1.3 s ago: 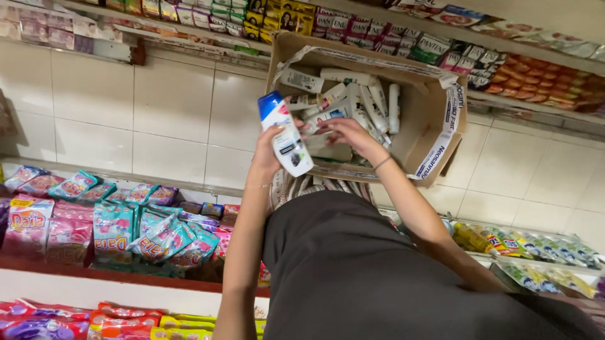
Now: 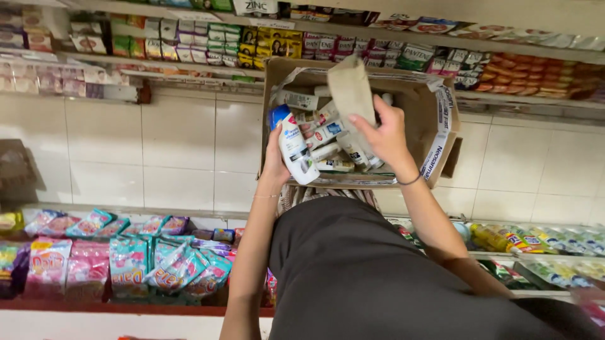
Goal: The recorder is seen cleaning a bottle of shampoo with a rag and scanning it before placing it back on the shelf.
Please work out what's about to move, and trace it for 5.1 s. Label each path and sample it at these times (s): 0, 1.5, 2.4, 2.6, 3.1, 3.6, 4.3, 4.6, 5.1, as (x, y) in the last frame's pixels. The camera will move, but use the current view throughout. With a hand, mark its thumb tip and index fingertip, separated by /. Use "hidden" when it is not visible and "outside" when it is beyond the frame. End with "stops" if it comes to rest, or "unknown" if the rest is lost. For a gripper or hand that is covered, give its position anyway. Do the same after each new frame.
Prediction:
white shampoo bottle with blue cap: (294, 145) (317, 168) (225, 228) (218, 244) (191, 272) (213, 297) (206, 309) (199, 306) (201, 283)
beige rag: (352, 94) (294, 125) (231, 259) (236, 273) (146, 246) (145, 326) outside (215, 321) (101, 314)
left hand: (278, 124)/(299, 121) (292, 136)/(322, 129) (195, 237)/(211, 201) (180, 256)/(193, 220) (151, 291)/(159, 253) (170, 323)/(169, 289) (182, 332)/(179, 293) (170, 327)/(173, 292) (163, 293)/(167, 266)
right hand: (351, 116)/(358, 104) (305, 145)/(290, 119) (254, 265)/(231, 266) (249, 272)/(239, 271) (160, 239)/(155, 235) (160, 330)/(144, 334) outside (214, 306)/(220, 305) (125, 305)/(107, 294)

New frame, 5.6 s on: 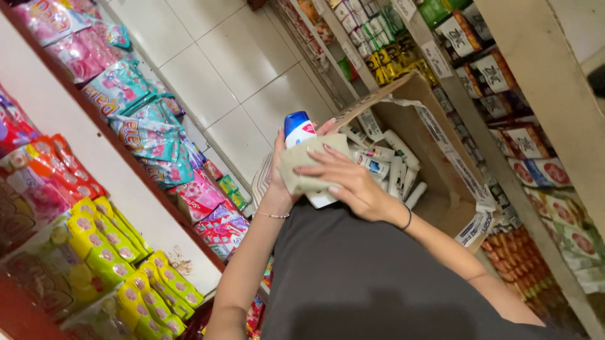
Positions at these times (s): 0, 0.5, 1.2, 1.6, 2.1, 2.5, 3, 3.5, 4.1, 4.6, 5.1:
white shampoo bottle with blue cap: (307, 153) (353, 162) (405, 158) (431, 175) (427, 171) (434, 177) (402, 173) (413, 159) (410, 169) (437, 170) (469, 187)
beige rag: (314, 163) (405, 106) (421, 197) (536, 151) (464, 174) (456, 221) (464, 136) (441, 203) (479, 155) (506, 202) (491, 189)
left hand: (279, 126)/(321, 120) (334, 121)/(371, 130) (403, 120)/(431, 139) (439, 134)/(464, 157) (436, 135)/(452, 160) (449, 146)/(457, 169) (423, 139)/(434, 153) (426, 133)/(434, 152) (431, 140)/(440, 153) (460, 140)/(459, 167) (489, 157)/(500, 186)
right hand: (332, 183)/(309, 170) (422, 129)/(398, 113) (444, 221)/(419, 201) (543, 170)/(536, 146) (466, 201)/(459, 181) (488, 232)/(472, 215) (464, 167)/(458, 142) (469, 217)/(455, 198) (470, 186)/(465, 158) (522, 222)/(510, 206) (491, 217)/(511, 214)

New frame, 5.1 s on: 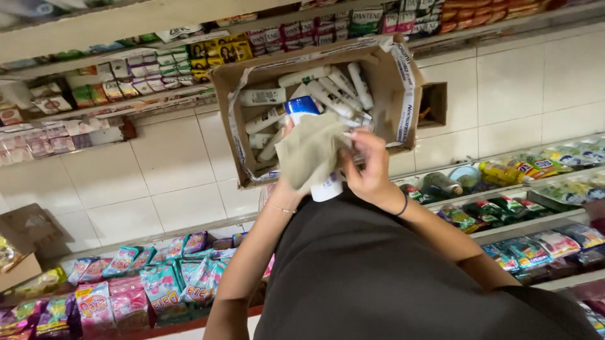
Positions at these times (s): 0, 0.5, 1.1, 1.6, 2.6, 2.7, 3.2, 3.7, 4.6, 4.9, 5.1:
white shampoo bottle with blue cap: (314, 149) (353, 140) (361, 135) (365, 142) (365, 142) (364, 142) (364, 138) (361, 137) (361, 135) (359, 137) (355, 141)
beige rag: (311, 149) (363, 87) (366, 127) (374, 79) (369, 82) (369, 75) (391, 98) (400, 125) (396, 168) (391, 72) (362, 81)
left hand: (290, 122)/(326, 117) (327, 111)/(359, 114) (346, 109)/(341, 82) (343, 109)/(359, 94) (343, 111)/(370, 114) (340, 110)/(371, 116) (338, 105)/(350, 85) (341, 111)/(352, 102) (340, 112)/(356, 112) stops
right hand: (341, 154)/(342, 141) (374, 99)/(374, 74) (375, 159)/(366, 128) (373, 98)/(369, 78) (370, 99)/(363, 90) (372, 93)/(362, 78) (389, 112)/(384, 99) (401, 137)/(395, 131) (405, 182)/(387, 173) (386, 91)/(384, 74) (364, 98)/(360, 83)

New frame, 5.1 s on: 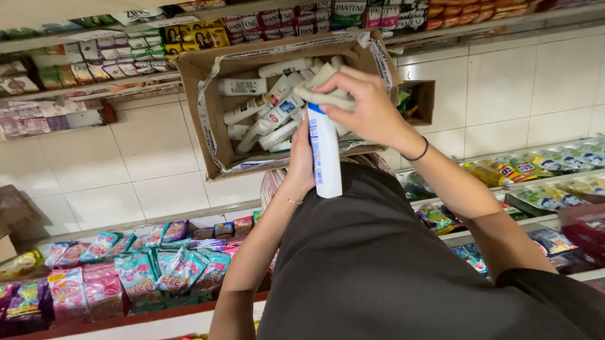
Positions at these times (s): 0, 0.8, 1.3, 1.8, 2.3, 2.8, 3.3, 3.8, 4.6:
white shampoo bottle with blue cap: (324, 147) (309, 141) (288, 130) (282, 126) (324, 152) (316, 144) (326, 167) (322, 154) (300, 145)
beige rag: (323, 91) (342, 185) (332, 173) (338, 164) (325, 136) (319, 175) (352, 101) (331, 222) (316, 185)
left hand: (305, 116)/(325, 119) (288, 116)/(312, 105) (261, 101)/(283, 104) (250, 96)/(279, 84) (307, 118)/(348, 110) (283, 118)/(313, 83) (304, 135)/(338, 118) (309, 138)/(309, 98) (281, 130)/(294, 121)
right hand: (324, 108)/(321, 93) (352, 197)/(338, 188) (344, 188)/(331, 179) (349, 177)/(340, 171) (330, 157)/(323, 146) (328, 190)/(316, 183) (351, 125)/(348, 112) (346, 231)/(331, 227) (326, 198)/(311, 183)

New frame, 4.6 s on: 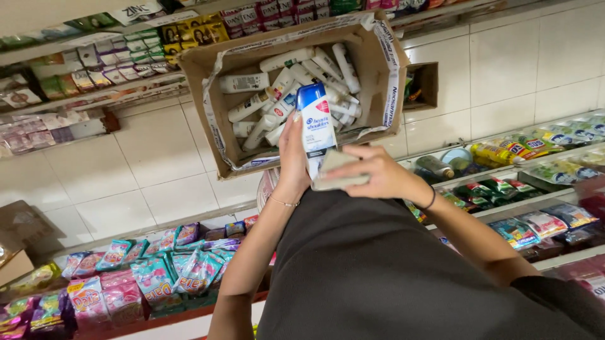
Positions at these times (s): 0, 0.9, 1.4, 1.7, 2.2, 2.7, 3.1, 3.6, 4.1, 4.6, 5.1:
white shampoo bottle with blue cap: (318, 132) (274, 127) (284, 133) (275, 128) (292, 141) (286, 136) (292, 142) (270, 123) (297, 142) (282, 127) (294, 139)
beige rag: (338, 170) (304, 165) (292, 119) (301, 167) (290, 101) (298, 143) (298, 122) (278, 162) (297, 100) (292, 179) (300, 112)
left hand: (297, 118)/(309, 109) (250, 115)/(264, 109) (261, 116)/(271, 106) (254, 118)/(255, 102) (277, 122)/(273, 104) (271, 121)/(268, 103) (281, 125)/(277, 106) (254, 115)/(261, 106) (289, 127)/(291, 106) (271, 121)/(274, 106) (287, 128)/(295, 107)
right hand: (349, 182)/(335, 168) (303, 174)/(309, 160) (296, 120)/(306, 116) (303, 169)/(312, 161) (299, 104)/(307, 100) (299, 145)/(308, 139) (302, 123)/(312, 120) (280, 155)/(289, 144) (309, 91)/(320, 88) (295, 177)/(306, 168) (306, 107)/(317, 102)

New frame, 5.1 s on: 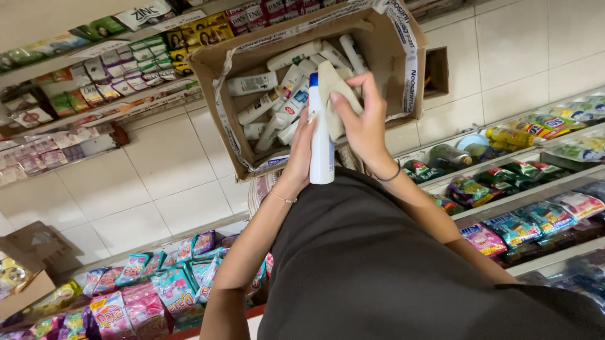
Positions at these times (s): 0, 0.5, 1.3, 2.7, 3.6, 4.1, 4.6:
white shampoo bottle with blue cap: (320, 130) (312, 129) (327, 135) (267, 81) (269, 80) (284, 83) (279, 87)
beige rag: (337, 94) (347, 156) (338, 80) hidden outside outside hidden
left hand: (314, 120)/(318, 99) (307, 113)/(313, 100) (339, 132)/(329, 110) (251, 68)/(259, 34) (257, 61)/(253, 37) (274, 63)/(268, 40) (255, 68)/(259, 36)
right hand: (335, 94)/(346, 88) (345, 160)/(348, 150) (340, 86)/(353, 82) unknown

